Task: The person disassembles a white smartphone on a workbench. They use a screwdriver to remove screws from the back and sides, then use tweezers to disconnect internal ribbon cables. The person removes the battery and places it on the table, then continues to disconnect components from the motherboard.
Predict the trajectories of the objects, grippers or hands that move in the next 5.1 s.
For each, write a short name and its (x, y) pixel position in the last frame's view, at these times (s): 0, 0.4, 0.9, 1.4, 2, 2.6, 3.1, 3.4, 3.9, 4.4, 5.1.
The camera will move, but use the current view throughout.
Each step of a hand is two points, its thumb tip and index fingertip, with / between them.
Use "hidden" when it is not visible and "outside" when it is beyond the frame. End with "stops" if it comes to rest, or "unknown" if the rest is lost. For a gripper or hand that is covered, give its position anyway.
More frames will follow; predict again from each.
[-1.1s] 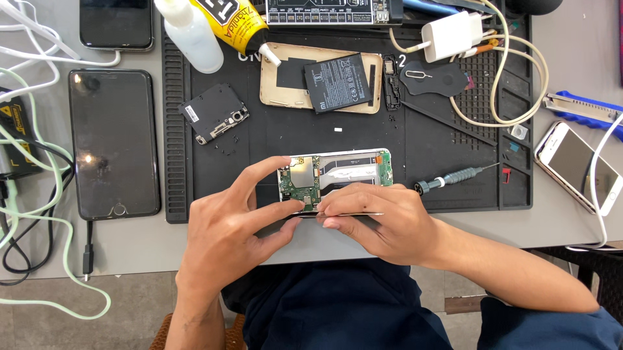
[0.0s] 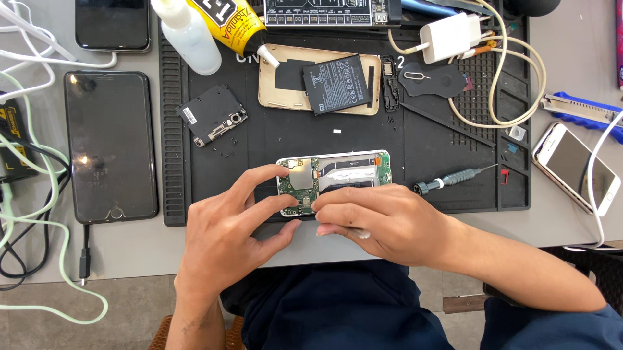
curved metal tweezers: (339, 225) (339, 232) (351, 223) (353, 231) (346, 227) (345, 229) (351, 254) (359, 244) (350, 232) stops
right hand: (323, 231)/(322, 216) (331, 234)/(325, 225) (350, 210)/(337, 226) (343, 238)/(339, 229) (329, 242)/(324, 223) (333, 243)/(330, 229) (338, 260)/(342, 251) (349, 248)/(348, 238) (339, 238)/(337, 226) (339, 235)/(338, 225) (337, 241)/(337, 230)

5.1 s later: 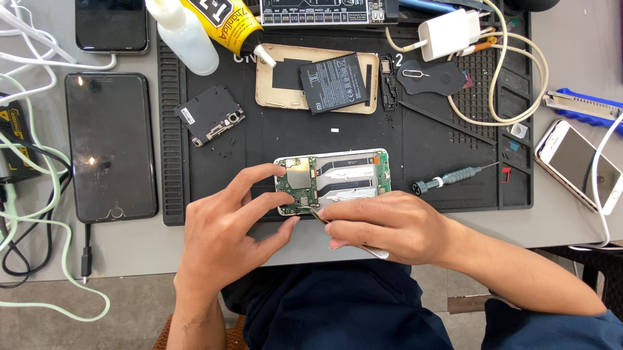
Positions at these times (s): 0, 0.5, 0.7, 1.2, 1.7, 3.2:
curved metal tweezers: (346, 233) (345, 239) (348, 237) (364, 208) (354, 184) (446, 81)
left hand: (292, 210)/(284, 203) (288, 205)/(285, 204) (289, 205)/(285, 204) (291, 209)/(273, 175) (289, 211)/(272, 159) (294, 213)/(277, 153)
right hand: (334, 239)/(334, 228) (335, 245)/(332, 234) (337, 242)/(335, 231) (344, 219)/(342, 205) (335, 190)/(331, 183) (441, 86)/(455, 72)

